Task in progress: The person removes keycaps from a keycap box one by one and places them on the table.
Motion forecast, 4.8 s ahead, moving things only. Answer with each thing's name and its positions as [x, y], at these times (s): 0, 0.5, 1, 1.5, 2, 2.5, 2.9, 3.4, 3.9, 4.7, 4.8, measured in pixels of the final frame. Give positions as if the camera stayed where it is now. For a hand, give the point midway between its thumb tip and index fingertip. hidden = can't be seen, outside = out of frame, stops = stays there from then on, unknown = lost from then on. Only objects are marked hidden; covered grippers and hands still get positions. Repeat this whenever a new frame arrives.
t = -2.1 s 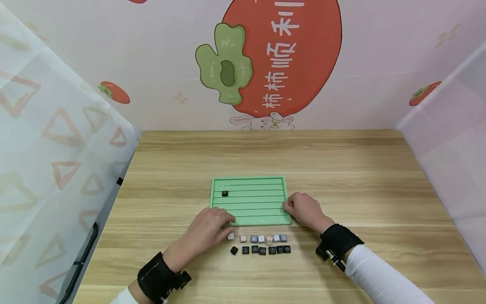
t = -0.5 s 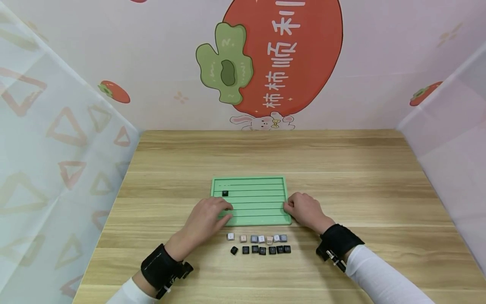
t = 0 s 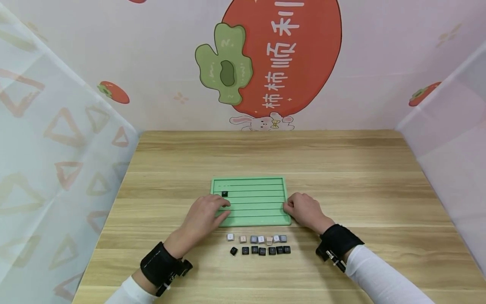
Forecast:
left hand: [226, 210] [223, 204] [221, 201] [222, 199] [223, 197] [222, 195] [222, 196] [222, 196] [223, 197] [224, 204] [224, 205]

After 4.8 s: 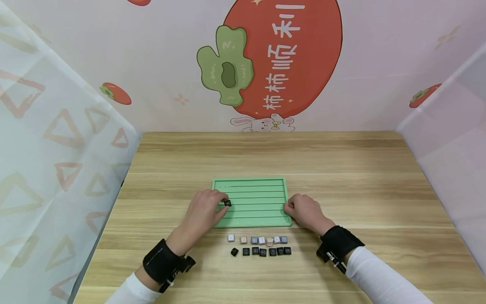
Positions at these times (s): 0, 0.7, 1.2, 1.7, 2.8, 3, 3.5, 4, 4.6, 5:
black keycap: [228, 203] [228, 210] [229, 214] [228, 219] [227, 232] [227, 233] [225, 235] [223, 240] [221, 244] [222, 246]
left hand: [224, 206] [225, 212] [226, 217] [226, 222] [224, 234] [224, 235] [223, 238] [220, 242] [219, 246] [219, 248]

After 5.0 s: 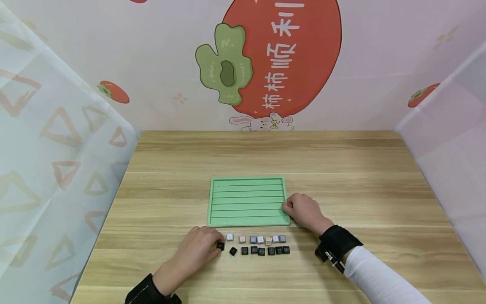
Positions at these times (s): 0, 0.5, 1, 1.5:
left hand: [217, 247] [218, 248] [219, 240] [223, 228]

